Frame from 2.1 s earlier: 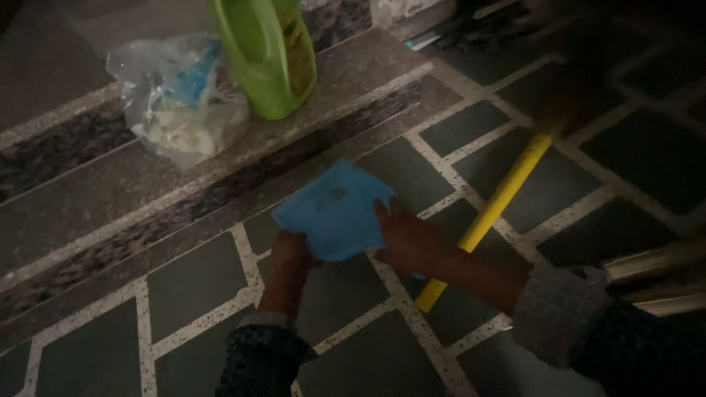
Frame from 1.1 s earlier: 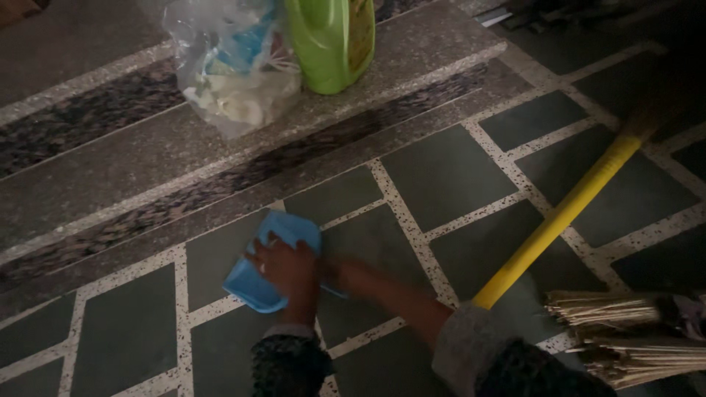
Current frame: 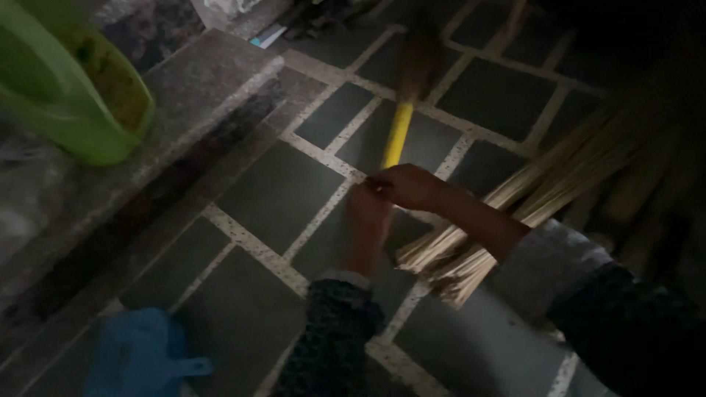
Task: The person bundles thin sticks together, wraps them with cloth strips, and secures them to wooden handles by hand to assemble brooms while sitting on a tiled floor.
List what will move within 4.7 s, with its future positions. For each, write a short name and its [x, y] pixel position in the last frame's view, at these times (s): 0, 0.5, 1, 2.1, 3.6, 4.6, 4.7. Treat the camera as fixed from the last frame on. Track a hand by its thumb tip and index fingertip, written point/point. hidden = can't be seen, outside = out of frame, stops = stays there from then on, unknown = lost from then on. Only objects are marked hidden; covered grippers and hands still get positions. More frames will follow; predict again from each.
stick bundle tied with pinkish cloth: [524, 184] [524, 184] [546, 176] [507, 172] [140, 396] outside outside
left hand: [386, 187]/[382, 188] [488, 215]/[481, 207] [514, 220]/[502, 199] [506, 284]/[469, 255] outside outside outside
right hand: [377, 191]/[369, 185] [478, 195]/[480, 190] [500, 205]/[507, 202] [484, 222]/[482, 204] outside outside outside

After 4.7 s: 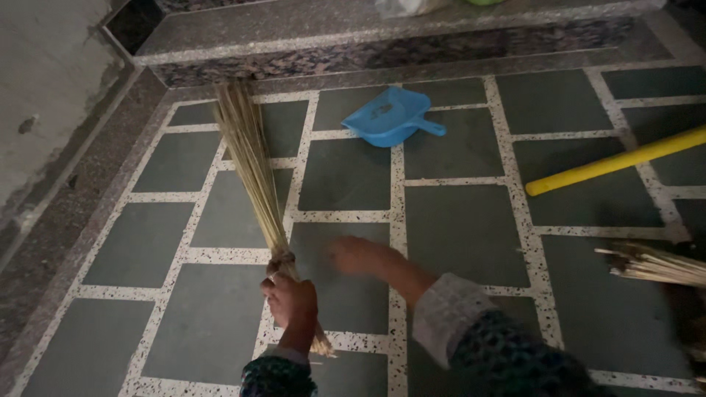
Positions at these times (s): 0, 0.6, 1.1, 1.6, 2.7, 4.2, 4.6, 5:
stick bundle tied with pinkish cloth: [258, 193] [216, 207] [235, 207] stops
stick bundle tied with dark cloth: [667, 266] [667, 266] [667, 266] [667, 266] outside outside [636, 161] [448, 117]
left hand: [304, 285]/[271, 265] [254, 264]/[237, 251] [355, 242]/[347, 236] [529, 241]/[519, 245] [653, 301]/[660, 281] [530, 283]/[518, 248] [484, 266]/[466, 227] [423, 221]/[402, 199]
right hand: [331, 261]/[330, 258] [272, 284]/[272, 262] [358, 270]/[352, 234] [523, 251]/[528, 236] [695, 306]/outside [536, 230]/[530, 235] [483, 214]/[482, 208] [412, 205]/[411, 199]

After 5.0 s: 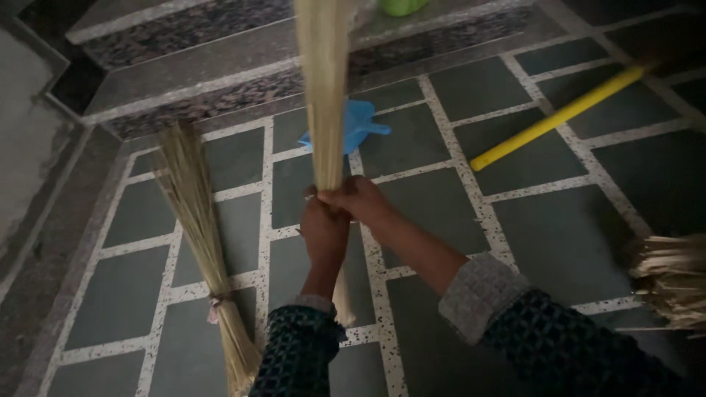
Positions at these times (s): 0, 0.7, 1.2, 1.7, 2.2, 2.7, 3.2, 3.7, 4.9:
stick bundle tied with pinkish cloth: [200, 232] [200, 232] [200, 232] [200, 232] [200, 232] [182, 247] [203, 229] [203, 229] hidden
stick bundle tied with dark cloth: [327, 116] [206, 187] [125, 241] [100, 279] [142, 301] [168, 258] [168, 258] [168, 258] hidden
left hand: [344, 204]/[324, 190] [268, 237]/[252, 243] [200, 272]/[186, 273] [169, 329]/[112, 328] [199, 348]/[176, 348] [240, 282]/[226, 274] [328, 220]/[327, 216] [413, 197]/[405, 203] outside
right hand: [325, 192]/[330, 189] [294, 315]/[297, 287] [229, 350]/[229, 321] [221, 376]/[220, 354] [233, 386]/[226, 366] [258, 325]/[253, 298] [326, 243]/[328, 216] [406, 217]/[406, 211] outside

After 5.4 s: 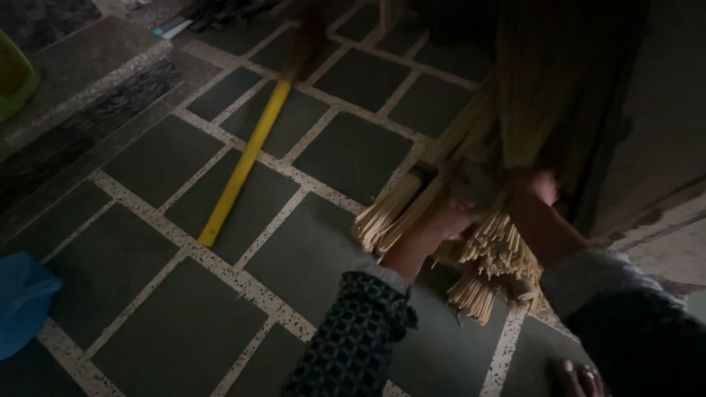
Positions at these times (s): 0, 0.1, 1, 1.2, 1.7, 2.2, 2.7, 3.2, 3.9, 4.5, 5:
stick bundle tied with purple cloth: [525, 127] [524, 124] [524, 111] [533, 111] [499, 120] [463, 141] [412, 164] [425, 182] [397, 173] [280, 206] outside
left hand: [485, 218]/[481, 208] [488, 219]/[485, 212] [498, 197]/[483, 201] [507, 209]/[485, 212] [486, 220]/[458, 193] [405, 254]/[388, 211] [371, 292]/[359, 264] [374, 295]/[341, 249] [338, 278]/[326, 256] [232, 335]/[210, 300] outside
right hand: [517, 162]/[510, 184] [516, 162]/[510, 185] [513, 157]/[519, 183] [520, 153]/[524, 177] [472, 162]/[474, 181] [417, 193]/[411, 178] [381, 191]/[377, 200] [393, 202]/[388, 211] [369, 182]/[360, 189] [258, 208]/[257, 223] [2, 378]/[16, 381]

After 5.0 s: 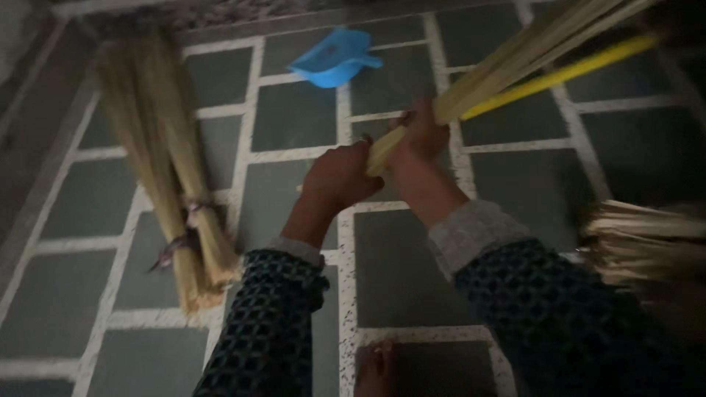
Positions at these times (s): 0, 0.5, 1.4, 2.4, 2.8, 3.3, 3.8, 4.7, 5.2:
stick bundle tied with pinkish cloth: [183, 149] [183, 149] [183, 149] [86, 234] [48, 265] outside outside hidden hidden
stick bundle tied with dark cloth: [151, 171] [151, 171] [151, 171] [46, 253] [4, 279] outside outside hidden hidden
stick bundle tied with purple cloth: [491, 75] [173, 150] outside outside outside outside outside hidden hidden
left hand: [376, 186]/[367, 156] [217, 279]/[179, 256] [97, 343]/[51, 358] [79, 312]/[37, 300] [40, 347]/[35, 330] [60, 351]/[34, 324] [156, 304]/[132, 290] [405, 205]/[397, 205] [547, 236]/[538, 231]
right hand: [427, 97]/[420, 105] [188, 188]/[202, 188] [154, 286]/[162, 282] [77, 359]/[75, 346] [112, 326]/[121, 305] [112, 333]/[111, 308] [147, 308]/[131, 296] [412, 199]/[408, 205] [579, 203]/[574, 206]

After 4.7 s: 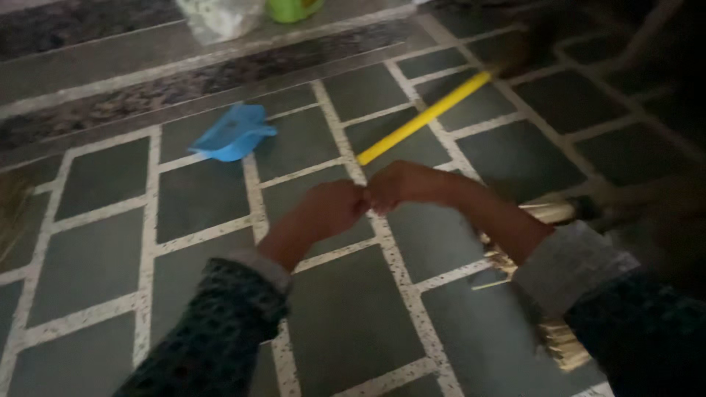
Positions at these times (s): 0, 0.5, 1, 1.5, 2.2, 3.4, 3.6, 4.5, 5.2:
metal trowel with wooden handle: hidden [619, 225] [606, 238] [564, 190] [496, 184] [285, 233] [279, 229] [104, 241] outside
left hand: [365, 202]/[356, 206] [502, 202]/[492, 200] [567, 250]/[546, 239] [548, 238]/[519, 232] [478, 222]/[464, 226] [326, 255]/[319, 256] [304, 253]/[307, 253] [149, 257]/[157, 256] outside/[30, 385]
right hand: [371, 194]/[368, 202] [516, 167]/[513, 172] [574, 200]/[580, 203] [529, 185]/[528, 180] [492, 171]/[488, 157] [318, 266]/[319, 260] [304, 265]/[308, 256] [150, 262]/[144, 256] [62, 391]/[42, 392]

